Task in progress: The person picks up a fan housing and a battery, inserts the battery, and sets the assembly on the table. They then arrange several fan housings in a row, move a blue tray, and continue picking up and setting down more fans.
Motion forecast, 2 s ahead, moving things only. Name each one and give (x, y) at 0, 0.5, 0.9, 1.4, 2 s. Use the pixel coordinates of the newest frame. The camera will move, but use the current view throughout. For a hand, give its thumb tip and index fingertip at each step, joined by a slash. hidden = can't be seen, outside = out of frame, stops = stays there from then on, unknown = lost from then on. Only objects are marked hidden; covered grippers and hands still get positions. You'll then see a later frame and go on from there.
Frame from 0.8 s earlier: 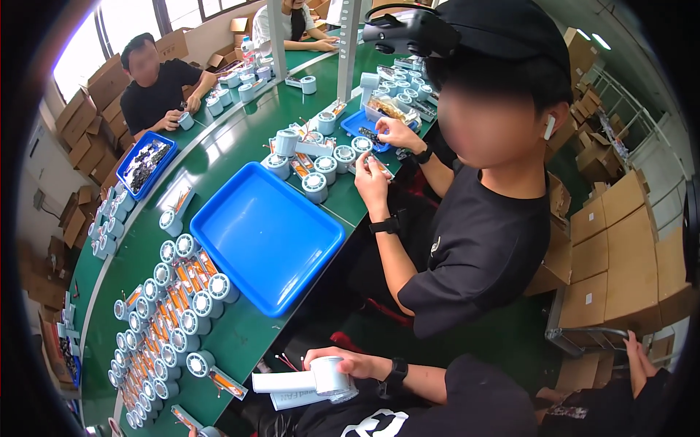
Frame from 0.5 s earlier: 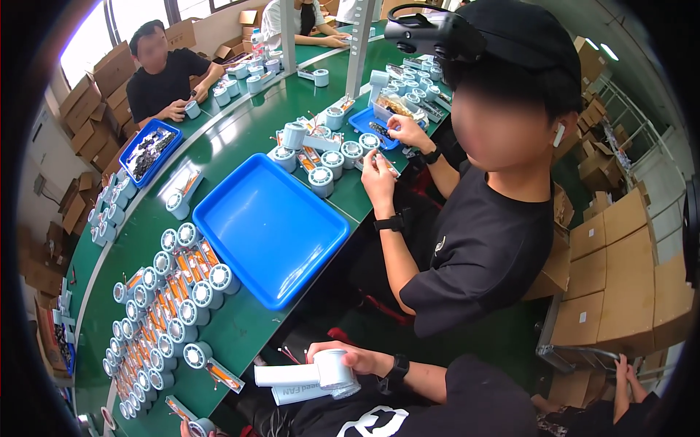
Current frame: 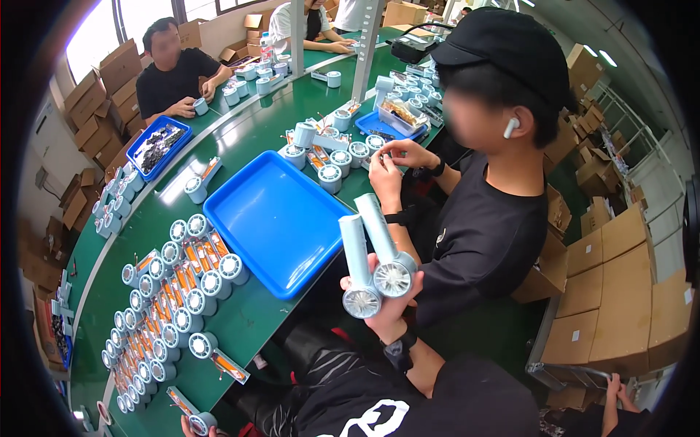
bunch of light blue handheld fans: (374, 268) (320, 389) (348, 372) (337, 364) (330, 367)
light blue fan housing with orange battery: (194, 415) (197, 413) (193, 403) outside (164, 426)
left hand: (212, 427)/(185, 418) (212, 423)/(184, 414) (214, 410)/(181, 410) outside outside/(146, 424)
right hand: (419, 275)/(367, 258) (349, 348)/(309, 367) (382, 339)/(334, 361) (365, 335)/(329, 350) (356, 340)/(323, 356)

